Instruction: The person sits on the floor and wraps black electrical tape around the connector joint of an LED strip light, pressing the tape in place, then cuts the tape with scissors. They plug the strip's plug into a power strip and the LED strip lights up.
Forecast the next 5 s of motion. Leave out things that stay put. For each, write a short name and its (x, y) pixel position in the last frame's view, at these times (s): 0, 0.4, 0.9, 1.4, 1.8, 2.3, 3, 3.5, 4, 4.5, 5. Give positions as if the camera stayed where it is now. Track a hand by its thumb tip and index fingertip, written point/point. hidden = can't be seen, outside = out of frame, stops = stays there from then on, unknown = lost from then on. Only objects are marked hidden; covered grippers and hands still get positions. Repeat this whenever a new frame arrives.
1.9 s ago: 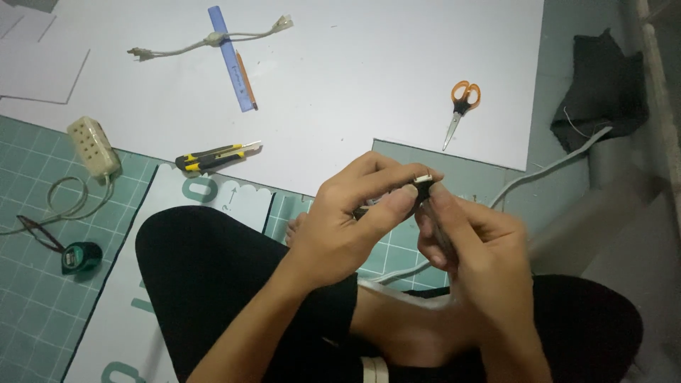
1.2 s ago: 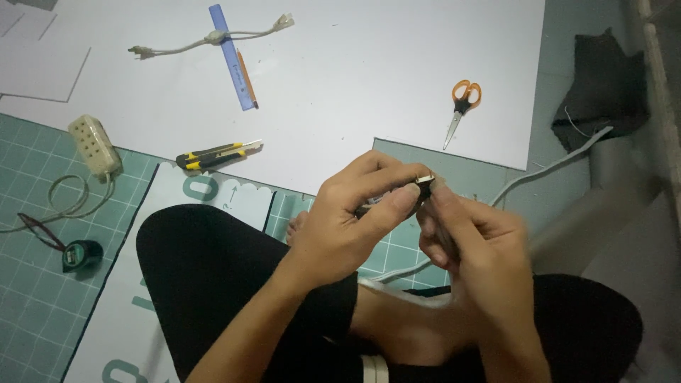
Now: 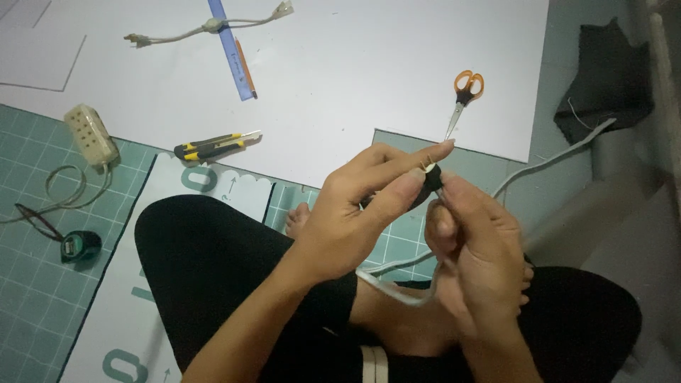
black electrical tape roll: (369, 199) (365, 197) (366, 197) (374, 190) (379, 186) (375, 185) (416, 183) (422, 181) (425, 194) (424, 190) (421, 188)
white LED strip with pin connector: (432, 180) (427, 176) (424, 172) (427, 181) (434, 175) (426, 178) (447, 176) (455, 162) (463, 175) (470, 180) (468, 181)
left hand: (415, 179)/(443, 146) (410, 174)/(439, 149) (411, 175)/(436, 143) (418, 173)/(434, 147) (423, 168)/(435, 154) (417, 165)/(426, 147) (458, 198)/(449, 142) (458, 221)/(450, 127) (472, 228)/(446, 157) (472, 221)/(446, 159) (466, 216)/(442, 161)
right hand: (457, 188)/(438, 196) (451, 182)/(431, 185) (430, 197)/(429, 160) (430, 192)/(426, 157) (438, 190)/(437, 157) (424, 201)/(422, 165) (447, 199)/(445, 175) (466, 171)/(452, 164) (469, 187)/(449, 181) (487, 189)/(462, 181) (489, 190)/(466, 177)

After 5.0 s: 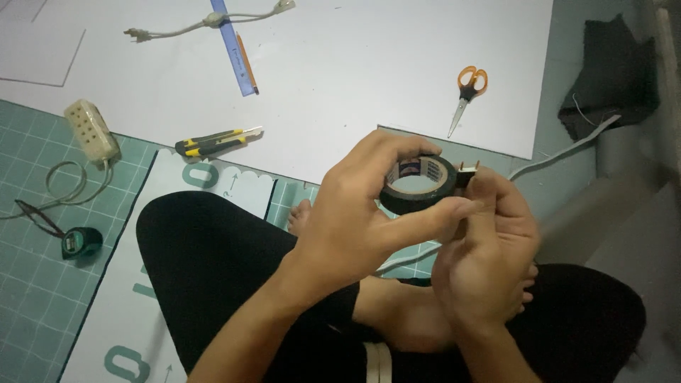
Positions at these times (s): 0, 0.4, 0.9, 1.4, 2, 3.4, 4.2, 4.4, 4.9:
black electrical tape roll: (417, 183) (416, 184) (419, 188) (424, 190) (412, 182) (393, 221) (390, 205) (387, 198) (370, 205)
white LED strip with pin connector: (466, 177) (464, 175) (464, 176) (471, 180) (462, 184) (442, 221) (441, 188) (448, 180) (458, 163)
left hand: (463, 211)/(439, 155) (464, 207)/(436, 160) (465, 206)/(436, 161) (472, 213)/(440, 166) (450, 206)/(436, 154) (437, 260)/(449, 220) (453, 204)/(447, 184) (473, 234)/(465, 142) (427, 277)/(428, 138)
right hand: (486, 186)/(464, 173) (477, 187)/(462, 174) (480, 185)/(466, 171) (483, 192)/(474, 172) (467, 193)/(454, 175) (437, 214)/(415, 205) (434, 202)/(465, 186) (437, 202)/(458, 166) (453, 219)/(461, 158)

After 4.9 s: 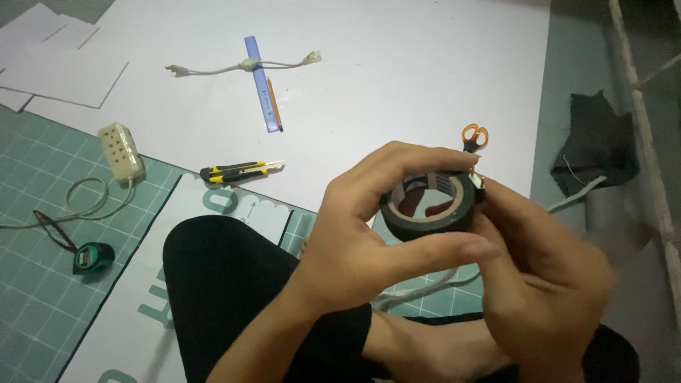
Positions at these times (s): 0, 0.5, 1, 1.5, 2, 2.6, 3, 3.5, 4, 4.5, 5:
black electrical tape roll: (429, 205) (426, 211) (426, 210) (417, 203) (415, 204) (410, 200) (402, 202) (401, 221) (377, 204) (408, 167) (453, 145)
white LED strip with pin connector: (478, 188) (473, 190) (472, 191) (473, 198) (475, 203) (472, 205) (462, 212) (447, 234) (423, 239) (437, 186) (451, 168)
left hand: (478, 251)/(469, 163) (479, 258)/(464, 176) (479, 257)/(467, 174) (470, 243)/(451, 168) (468, 239)/(449, 167) (464, 236)/(445, 169) (447, 238)/(443, 174) (431, 254)/(447, 221) (426, 258)/(421, 238) (440, 197)/(408, 108) (444, 192)/(434, 172)
right hand: (472, 232)/(480, 184) (463, 239)/(472, 186) (472, 233)/(478, 194) (472, 229)/(482, 198) (468, 226)/(467, 220) (474, 237)/(472, 217) (465, 236)/(455, 230) (444, 249)/(429, 253) (430, 255)/(423, 240) (448, 211)/(442, 198) (453, 210)/(483, 167)

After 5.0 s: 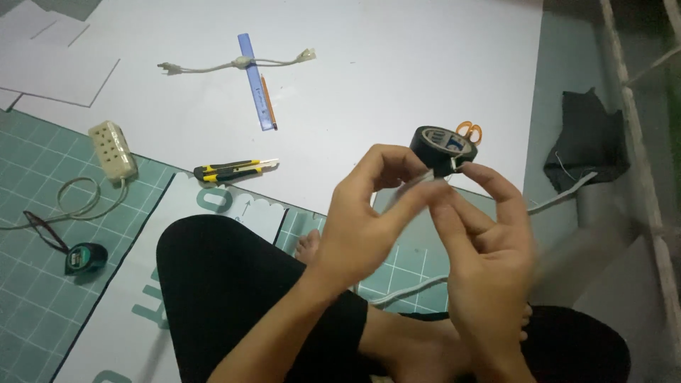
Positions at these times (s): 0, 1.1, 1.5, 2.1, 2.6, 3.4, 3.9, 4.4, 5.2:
black electrical tape roll: (444, 147) (460, 192) (477, 211) (479, 211) (479, 221) (475, 234) (480, 241) (480, 249) (462, 249)
white LED strip with pin connector: (442, 170) (443, 204) (463, 227) (463, 206) (461, 205) (454, 199) (457, 201) (457, 209) (438, 208)
left hand: (435, 194)/(425, 174) (420, 214)/(432, 209) (438, 241)/(443, 230) (436, 223)/(442, 220) (436, 226)/(440, 216) (432, 216)/(432, 213) (434, 217)/(435, 217) (441, 230)/(451, 184) (426, 221)/(433, 203)
right hand: (444, 212)/(473, 169) (455, 232)/(457, 210) (467, 265)/(463, 229) (470, 260)/(465, 242) (468, 269)/(461, 244) (459, 277)/(451, 253) (473, 285)/(460, 273) (472, 293)/(463, 276) (455, 294)/(451, 277)

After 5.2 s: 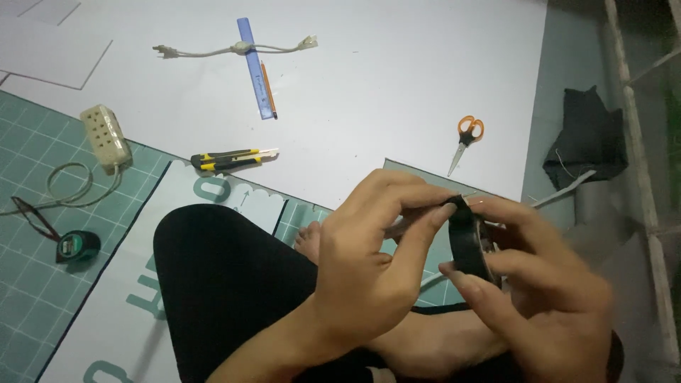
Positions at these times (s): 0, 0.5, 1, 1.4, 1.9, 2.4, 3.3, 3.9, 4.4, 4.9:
black electrical tape roll: (473, 247) (479, 251) (503, 254) (505, 262) (495, 251) (495, 244) (489, 249) (487, 251) (485, 253) (509, 265)
white LED strip with pin connector: (455, 204) (460, 200) (486, 208) (479, 222) (465, 208) (463, 199) (458, 196) (458, 194) (461, 197) (466, 210)
left hand: (441, 218)/(451, 199) (444, 207)/(453, 190) (462, 223)/(476, 205) (454, 243)/(462, 213) (442, 223)/(463, 210) (443, 217)/(466, 196) (442, 214)/(460, 194) (443, 211)/(459, 187) (445, 214)/(461, 188) (446, 225)/(457, 215)
right hand: (464, 293)/(461, 275) (466, 296)/(457, 279) (505, 289)/(489, 276) (514, 315)/(482, 282) (488, 304)/(469, 286) (492, 299)/(469, 283) (488, 305)/(470, 285) (486, 306)/(474, 287) (487, 306)/(469, 290) (524, 313)/(499, 313)

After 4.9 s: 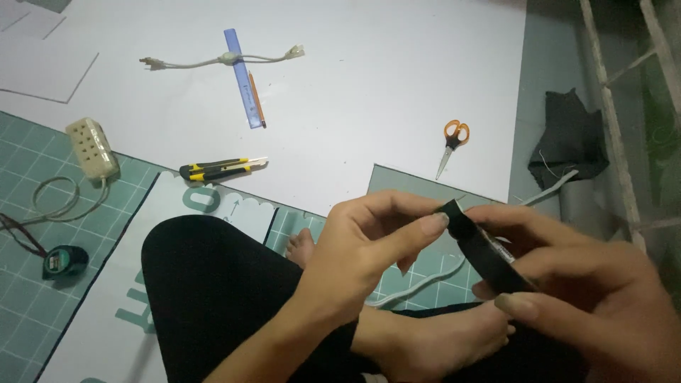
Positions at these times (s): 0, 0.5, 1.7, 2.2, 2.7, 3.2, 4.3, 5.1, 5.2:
black electrical tape roll: (495, 264) (483, 264) (504, 268) (505, 266) (489, 257) (498, 281) (490, 273) (476, 274) (476, 274)
white LED strip with pin connector: (451, 212) (446, 211) (480, 226) (466, 224) (455, 214) (459, 229) (453, 219) stops
left hand: (432, 227)/(443, 217) (434, 227)/(436, 210) (451, 249)/(472, 224) (449, 249)/(452, 228) (438, 232)/(455, 198) (442, 231)/(455, 212) (440, 233)/(459, 203) (438, 231)/(453, 207) (439, 231)/(453, 207)
right hand: (511, 310)/(488, 312) (492, 313)/(467, 302) (520, 317)/(487, 296) (525, 318)/(496, 317) (501, 317)/(473, 294) (510, 337)/(478, 322) (489, 331)/(464, 305) (492, 332)/(460, 306) (486, 331)/(457, 306)

